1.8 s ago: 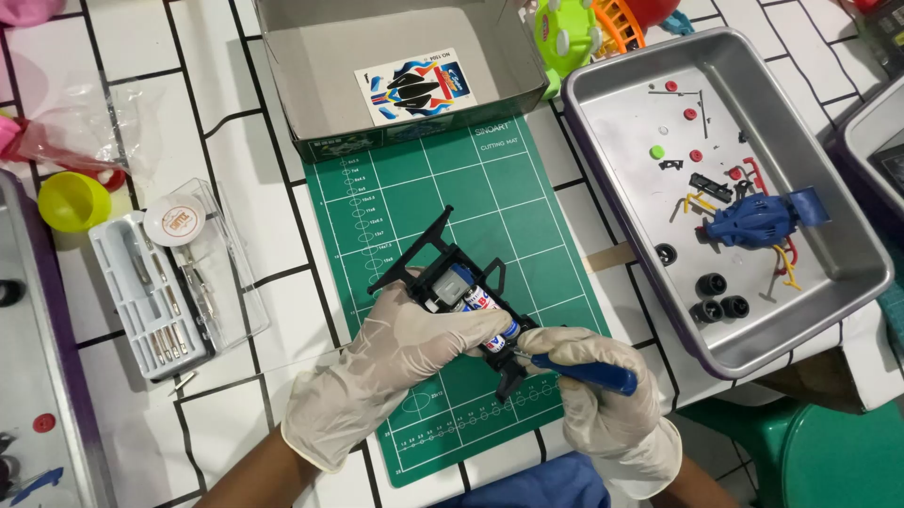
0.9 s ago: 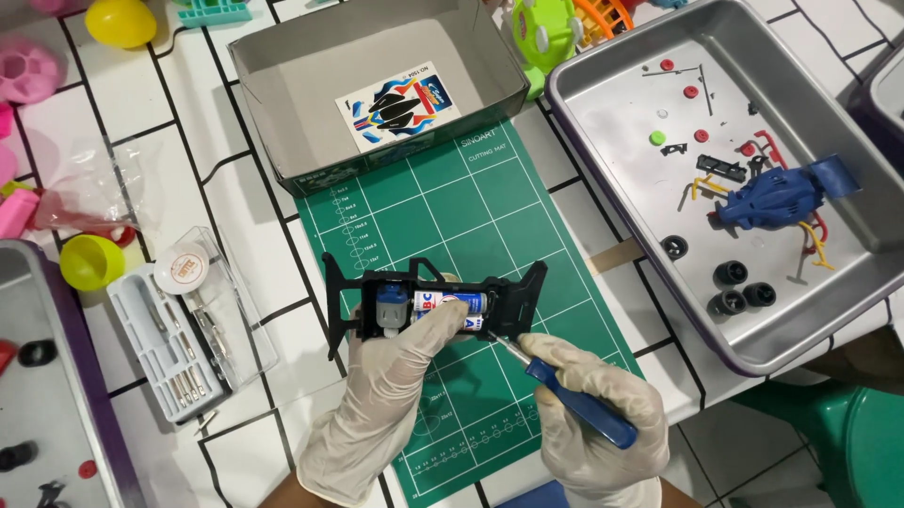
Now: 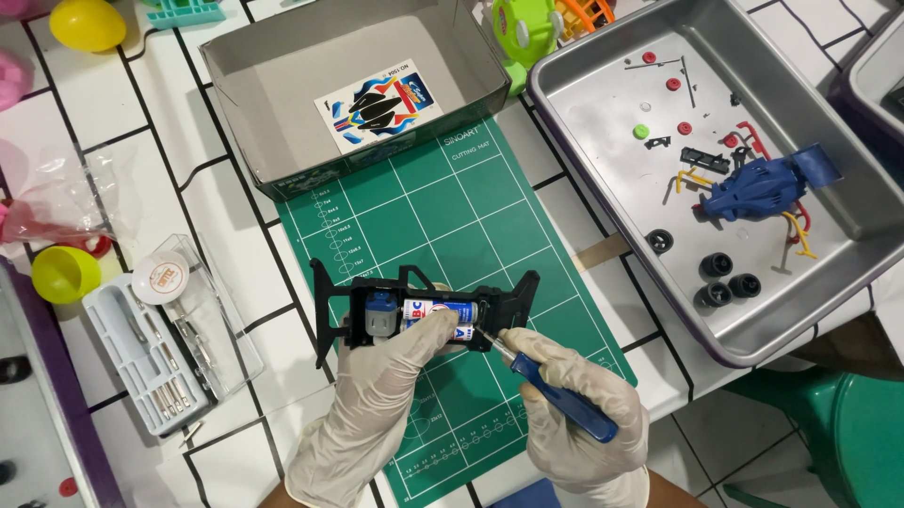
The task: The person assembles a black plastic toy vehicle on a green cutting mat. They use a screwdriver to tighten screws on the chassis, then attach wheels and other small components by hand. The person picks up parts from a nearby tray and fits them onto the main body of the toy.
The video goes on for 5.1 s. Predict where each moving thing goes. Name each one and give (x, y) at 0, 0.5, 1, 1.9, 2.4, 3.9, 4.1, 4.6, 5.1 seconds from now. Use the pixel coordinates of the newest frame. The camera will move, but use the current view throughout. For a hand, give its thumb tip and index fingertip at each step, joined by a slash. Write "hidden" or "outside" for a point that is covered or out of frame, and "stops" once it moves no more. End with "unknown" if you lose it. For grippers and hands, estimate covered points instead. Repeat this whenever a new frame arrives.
left hand: (360, 326)/(430, 318) (453, 329)/(437, 300) (439, 325)/(440, 301) (365, 337)/(446, 314) (381, 335)/(446, 311) (366, 333)/(449, 309) (380, 340)/(445, 313) (362, 345)/(447, 313) (376, 338)/(446, 314)
right hand: (528, 385)/(569, 367) (532, 386)/(579, 370) (540, 388)/(587, 368) (544, 391)/(587, 371) (541, 389)/(580, 366) (543, 392)/(595, 370) (537, 388)/(571, 361) (542, 385)/(581, 364) (543, 390)/(603, 368)

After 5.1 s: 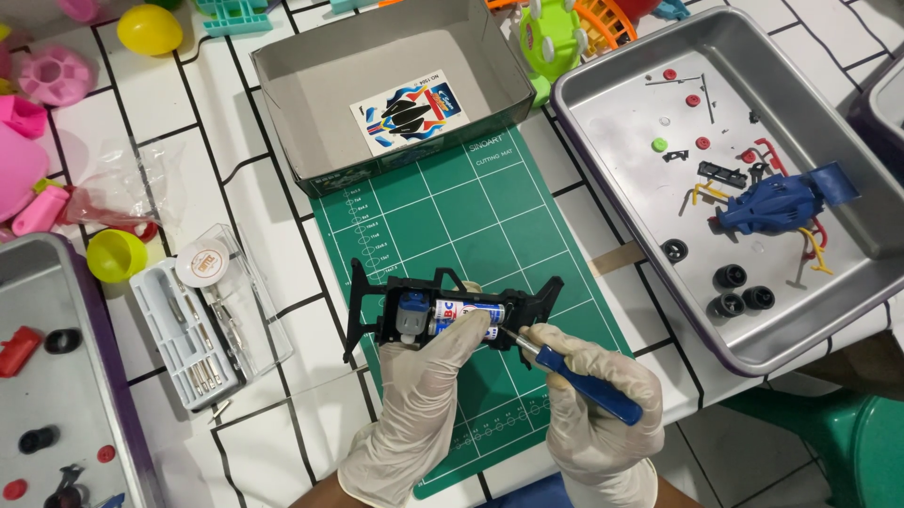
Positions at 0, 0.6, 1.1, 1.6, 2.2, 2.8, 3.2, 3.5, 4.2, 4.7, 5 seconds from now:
black toy car chassis: (451, 313) (456, 311) (460, 301) (470, 307) (488, 315) (470, 298) (462, 308) (466, 294) (474, 312) (485, 326) (495, 341)
blue-handled screwdriver: (578, 378) (580, 376) (739, 251) (702, 213) (698, 227) stops
pair of blue and white batteries: (468, 316) (472, 313) (466, 306) (480, 311) (499, 323) (480, 324) (501, 301) (513, 286) hidden hidden hidden
left hand: (394, 331)/(463, 311) (413, 337)/(473, 309) (485, 306)/(461, 283) (492, 306)/(478, 289) (509, 310)/(506, 336) (443, 283)/(480, 313) (455, 301)/(491, 319) (455, 296)/(488, 300) (455, 308)/(480, 344) (466, 325)/(491, 355) (445, 370)/(450, 376)
right hand: (557, 380)/(617, 358) (560, 378)/(605, 355) (722, 276)/(736, 249) (688, 233)/(707, 250) (520, 333)/(503, 285) (474, 295)/(473, 278) (493, 312)/(479, 287) (489, 303)/(483, 277) outside outside outside

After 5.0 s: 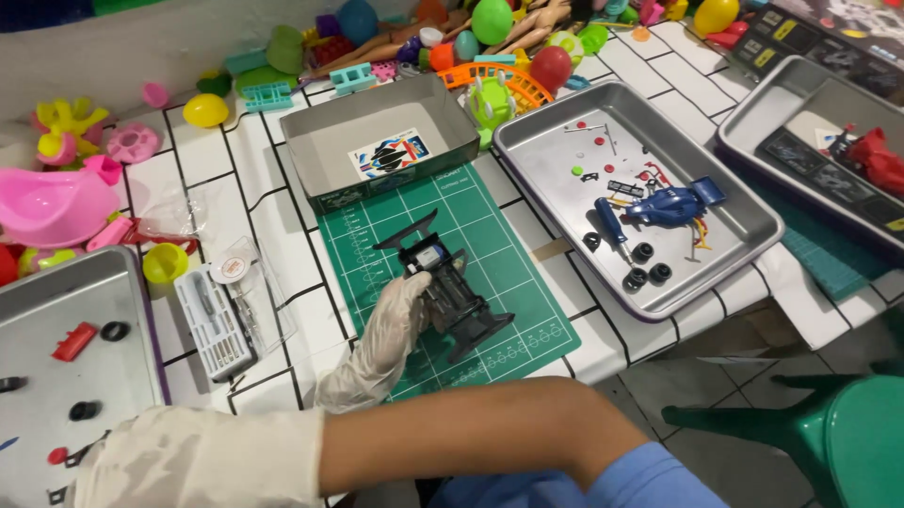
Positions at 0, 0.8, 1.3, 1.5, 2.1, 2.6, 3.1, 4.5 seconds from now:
black toy car chassis: (445, 288) (446, 305) (435, 299) (427, 305) (442, 264) (454, 270) (454, 270) (467, 320)
left hand: (407, 301)/(416, 327) (434, 260)/(461, 281) (427, 269)/(450, 287) (411, 283)/(415, 290) (425, 284)/(437, 283) (513, 301)/(497, 233) (481, 337)/(434, 250) (465, 287)/(430, 304)
right hand: (153, 483)/(112, 469) (672, 260)/(658, 233) (670, 229)/(662, 227) (674, 172)/(656, 166) (658, 134)/(649, 141) (635, 194)/(618, 185) (564, 295)/(556, 276) (519, 290)/(513, 269)

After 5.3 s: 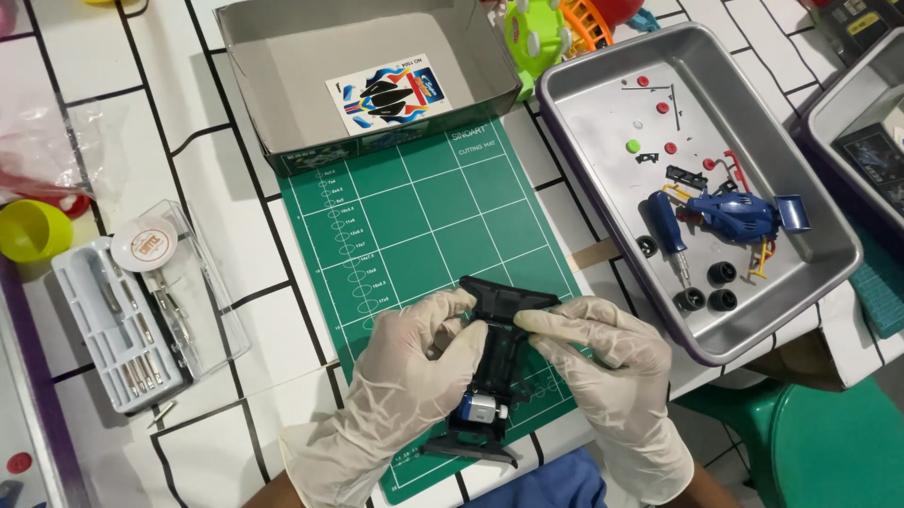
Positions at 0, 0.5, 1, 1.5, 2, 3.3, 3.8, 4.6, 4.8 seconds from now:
black toy car chassis: (492, 370) (491, 374) (488, 380) (493, 386) (495, 371) (501, 383) (502, 386) (496, 377) (493, 378)
left hand: (484, 327)/(485, 314) (485, 333)/(481, 308) (487, 337)/(477, 306) (489, 347)/(483, 311) (482, 336)/(468, 330) (492, 347)/(486, 314) (493, 345)/(489, 339) (490, 336)/(493, 301) (484, 336)/(483, 299)
right hand: (527, 343)/(535, 313) (511, 342)/(517, 317) (506, 341)/(521, 329) (528, 350)/(523, 332) (578, 332)/(596, 300) (517, 352)/(514, 293) (516, 355)/(511, 298) (531, 352)/(518, 296) (525, 359)/(518, 304)

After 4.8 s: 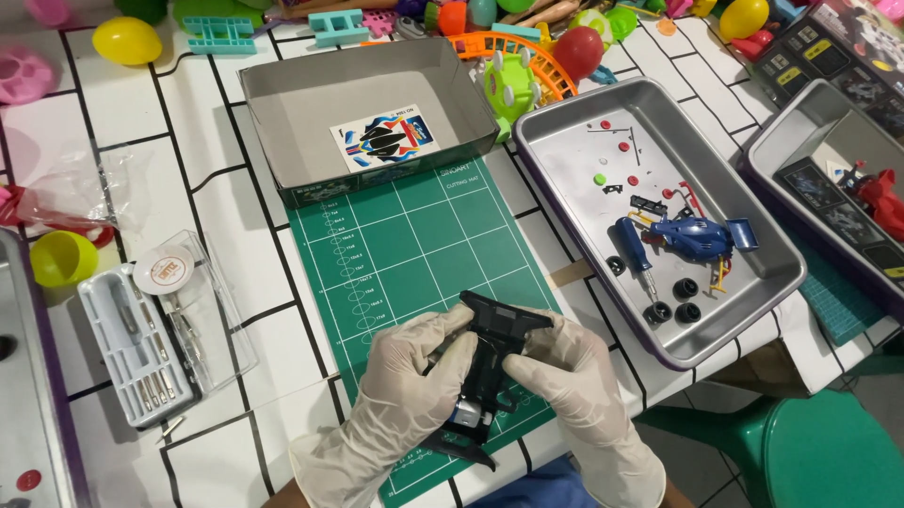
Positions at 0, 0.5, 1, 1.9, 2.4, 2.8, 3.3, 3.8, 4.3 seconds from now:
black toy car chassis: (482, 378) (479, 380) (460, 383) (463, 366) (464, 372) stops
small black plastic chassis cover: (647, 206) (647, 206) (647, 206) (647, 206) (647, 206) (659, 195) (635, 189) (626, 195) (626, 195)
blue toy car body shell: (698, 237) (698, 237) (698, 237) (705, 247) (710, 253) stops
left hand: (473, 342)/(472, 311) (469, 342)/(469, 318) (449, 337)/(445, 319) (448, 325)/(446, 313) (452, 327)/(451, 314) stops
right hand: (509, 361)/(503, 315) (500, 353)/(494, 316) (652, 384)/(653, 344) (718, 272)/(713, 236) (682, 210)/(659, 188) (658, 208)/(655, 193) (676, 191)/(633, 171) (655, 195)/(646, 189) (647, 206)/(628, 183)

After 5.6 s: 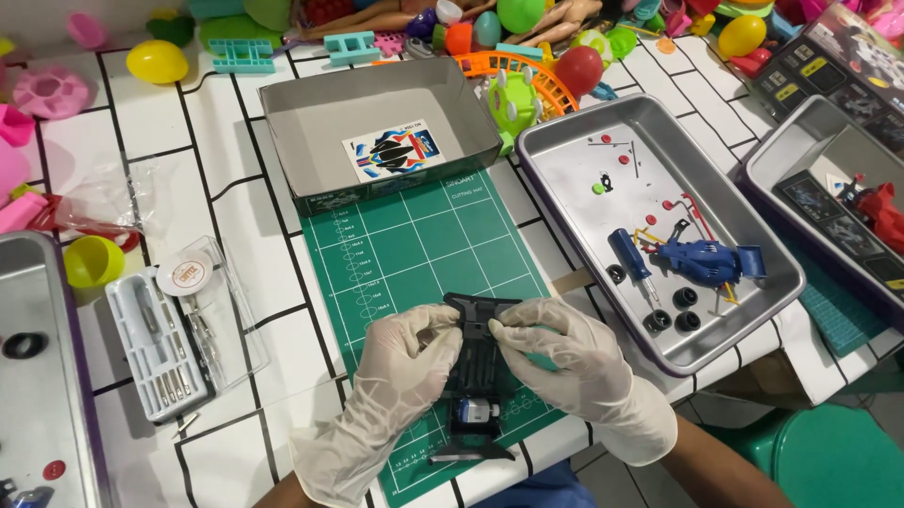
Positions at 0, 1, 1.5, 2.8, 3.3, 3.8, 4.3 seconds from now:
black toy car chassis: (476, 377) (489, 377) (488, 385) (499, 397) (501, 403) (502, 398) (512, 431)
small black plastic chassis cover: (479, 330) (495, 345) (495, 352) (502, 364) (503, 367) (508, 373) hidden
left hand: (458, 336)/(434, 374) (471, 347)/(465, 355) (475, 353)/(469, 353) (483, 360)/(466, 396) (489, 363)/(445, 398) (488, 373)/(484, 395) (477, 409)/(503, 413)
right hand: (492, 343)/(500, 335) (522, 361)/(523, 331) (520, 353)/(522, 340) (521, 360)/(532, 360) (519, 363)/(530, 366) (531, 366)/(540, 367) (530, 412)/(531, 397)

